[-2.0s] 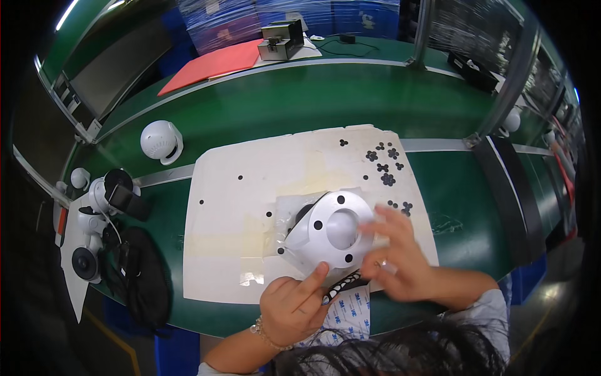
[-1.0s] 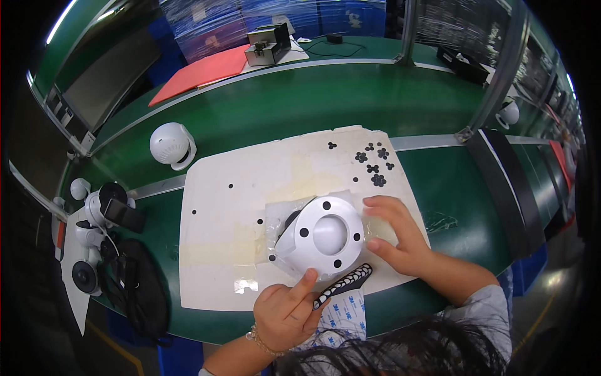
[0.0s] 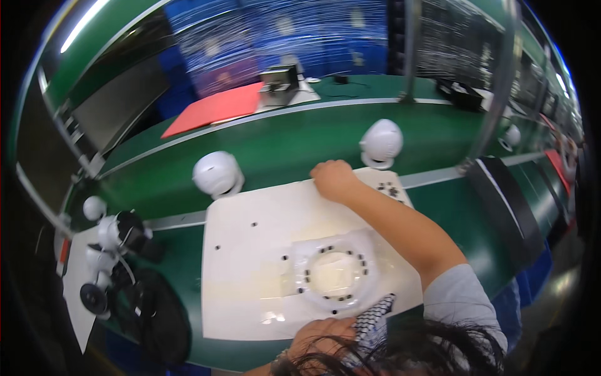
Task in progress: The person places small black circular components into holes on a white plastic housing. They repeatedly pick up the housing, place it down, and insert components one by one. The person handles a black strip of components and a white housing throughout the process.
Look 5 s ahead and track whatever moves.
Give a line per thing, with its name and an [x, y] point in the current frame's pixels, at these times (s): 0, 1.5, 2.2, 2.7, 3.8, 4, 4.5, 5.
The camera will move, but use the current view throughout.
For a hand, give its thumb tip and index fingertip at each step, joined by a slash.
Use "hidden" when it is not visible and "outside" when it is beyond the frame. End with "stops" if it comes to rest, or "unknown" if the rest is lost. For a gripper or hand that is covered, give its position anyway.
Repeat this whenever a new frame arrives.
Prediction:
white plastic housing: [218, 175] [218, 175] [218, 175] [218, 175] [351, 265] stops
black strip of adhesive pads: [374, 315] [356, 316] [344, 320] [340, 314] [364, 304] stops
small black round pad: hidden hidden hidden hidden [362, 209] [352, 213] [355, 217] [359, 221]
small black round pad: hidden hidden hidden hidden [372, 198] [367, 187] [372, 185] [378, 193]
left hand: [345, 344]/[349, 330] [337, 322]/[325, 316] [332, 324]/[315, 322] [326, 322]/[311, 322] [341, 322]/[337, 315] [338, 329]/[336, 320] [337, 330]/[336, 320] [342, 329]/[337, 320]
right hand: [316, 186]/[316, 182] [372, 323]/[376, 301] [378, 321]/[377, 314] [383, 310]/[376, 305] [374, 253]/[369, 215] [372, 242]/[366, 191] [369, 245]/[371, 188] [374, 244]/[376, 198]

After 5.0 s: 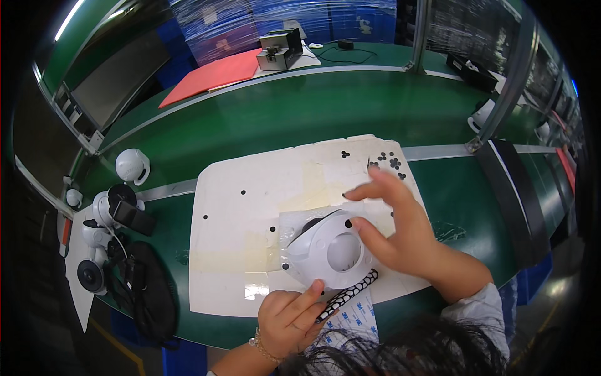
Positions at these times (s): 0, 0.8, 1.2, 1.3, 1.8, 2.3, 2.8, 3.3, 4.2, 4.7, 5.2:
white plastic housing: [329, 249] [330, 252] [313, 258] [311, 258] [307, 262] [318, 258] [318, 258] [326, 256] [333, 254] stops
small black round pad: [345, 196] [349, 190] [323, 248] [322, 248] stops
small black round pad: [369, 164] [365, 143] [317, 204] [318, 203] [328, 220] [347, 280] stops
right hand: [363, 222]/[364, 170] [358, 219]/[361, 153] [334, 246]/[319, 208] [335, 244]/[321, 206] [338, 249]/[327, 227] [353, 280]/[353, 276] [352, 282]/[349, 276] [349, 308]/[344, 298] [372, 264]/[370, 255] [371, 265]/[369, 255] [368, 256]/[353, 247]

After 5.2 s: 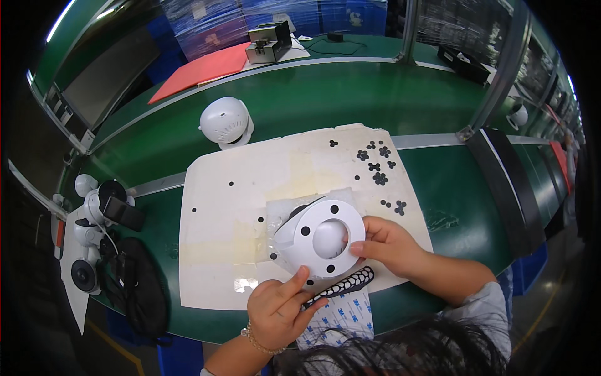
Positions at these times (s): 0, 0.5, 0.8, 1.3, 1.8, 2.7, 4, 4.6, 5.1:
white plastic housing: [320, 238] [378, 90] [362, 96] [504, 112] stops
white plastic housing: [226, 122] [226, 122] [226, 122] [251, 115] [272, 157] [319, 232] [319, 232] [321, 238] [320, 239]
black strip of adhesive pads: [342, 286] [344, 287] [347, 291] [352, 296] [345, 296] [325, 288] [335, 296] [344, 291] [343, 288]
left hand: [319, 301]/[307, 295] [335, 305]/[326, 280] [338, 309]/[330, 287] [330, 312]/[332, 297] [328, 311]/[323, 300] [316, 303]/[298, 301] [322, 308]/[311, 303] [318, 309]/[313, 297] [317, 307]/[310, 296]
right hand: [357, 245]/[342, 236] [380, 120]/[378, 111] [364, 128]/[374, 122] [263, 154]/[271, 137] [328, 125]/[321, 126] [346, 293]/[336, 274] [338, 330]/[319, 342] [351, 213]/[350, 154] [353, 213]/[348, 167]

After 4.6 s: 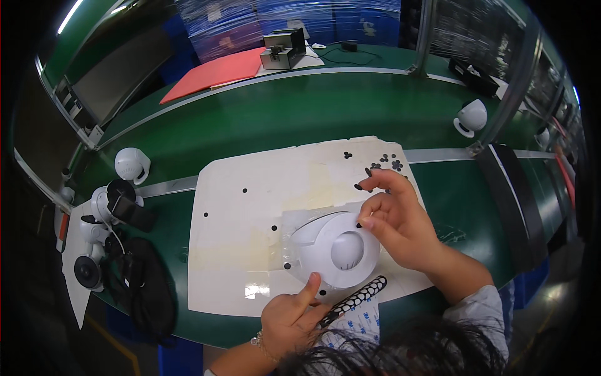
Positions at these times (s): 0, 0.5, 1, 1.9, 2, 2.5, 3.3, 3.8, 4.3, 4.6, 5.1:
white plastic housing: [335, 248] [335, 249] [333, 249] [333, 247] [333, 247] [332, 248] [333, 248] [335, 247] [336, 249] [335, 250] [342, 218]
black strip of adhesive pads: [355, 300] [354, 297] [352, 296] [347, 297] [346, 298] [343, 299] [340, 304] [352, 292] stops
small black round pad: [358, 187] [361, 196] [338, 238] [330, 235] [330, 235] [330, 235] [330, 235] [330, 235] [330, 235] [330, 235] hidden
small black round pad: [368, 172] [371, 178] [350, 197] [349, 274] [348, 272] [342, 280] [340, 278] [340, 278] [340, 278] [340, 278] hidden
left hand: [328, 317]/[324, 306] [328, 315]/[322, 305] [330, 315]/[325, 303] [325, 312]/[328, 302] [325, 312]/[327, 302] [327, 312]/[326, 299] [319, 312]/[326, 297] [315, 314]/[325, 296] [317, 312]/[323, 295] [316, 309]/[321, 294] [323, 314]/[326, 297]
right hand: [367, 225]/[369, 169] [368, 226]/[367, 181] [350, 238]/[348, 199] [360, 276]/[357, 270] [354, 274]/[353, 271] [351, 280]/[350, 277] [344, 310]/[343, 302] [377, 263]/[378, 258] [376, 267]/[375, 265] [382, 290]/[381, 274] [385, 215]/[376, 200]

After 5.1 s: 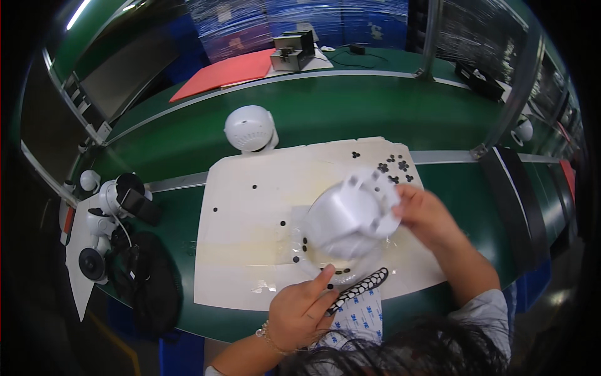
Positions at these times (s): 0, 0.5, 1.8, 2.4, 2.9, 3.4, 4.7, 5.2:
white plastic housing: [350, 214] [418, 113] [519, 137] stops
white plastic housing: [251, 130] [251, 130] [332, 161] [342, 234] [342, 234] [342, 234] [343, 239] [344, 239]
black strip of adhesive pads: [359, 288] [364, 290] [362, 291] [342, 289] [335, 290] [337, 285] [356, 284] [356, 285]
small black round pad: hidden hidden hidden hidden hidden hidden [364, 170] [363, 188]
small black round pad: hidden hidden hidden hidden hidden hidden [372, 145] [374, 160]
left hand: [329, 309]/[333, 291] [339, 313]/[347, 292] [344, 305]/[346, 288] [316, 290]/[306, 287] [321, 296]/[306, 293] [313, 292]/[300, 291] [322, 300]/[326, 294] [320, 306]/[327, 293]
right hand: [392, 210]/[384, 197] [414, 141]/[412, 138] [384, 135]/[369, 148] [382, 273]/[387, 244] [375, 286]/[373, 281] [378, 288]/[376, 273] [371, 210]/[372, 148] [370, 215]/[369, 165]

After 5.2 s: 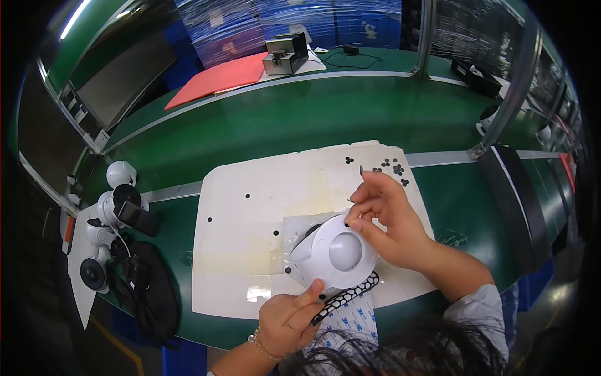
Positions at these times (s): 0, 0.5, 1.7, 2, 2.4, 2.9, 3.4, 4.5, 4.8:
black strip of adhesive pads: [347, 295] [347, 296] [343, 296] [342, 296] [344, 295] [342, 295] [332, 301] stops
small black round pad: [350, 200] [325, 241] [321, 243] stops
small black round pad: [362, 170] [326, 198] [350, 278] [348, 279] [350, 276] [347, 278] stops
left hand: [313, 315]/[318, 303] [314, 315]/[319, 303] [321, 307]/[319, 304] [314, 309]/[319, 300] [315, 309]/[320, 301] [315, 308]/[320, 299] [319, 306]/[306, 303] [315, 304]/[296, 310] [314, 304]/[295, 310]
right hand: [358, 226]/[356, 177] [335, 240]/[330, 202] [356, 277]/[356, 275] [354, 278]/[355, 277] [353, 277]/[354, 274] [356, 280]/[354, 273] [363, 304]/[361, 287] [372, 296]/[366, 292] [378, 298]/[371, 297]

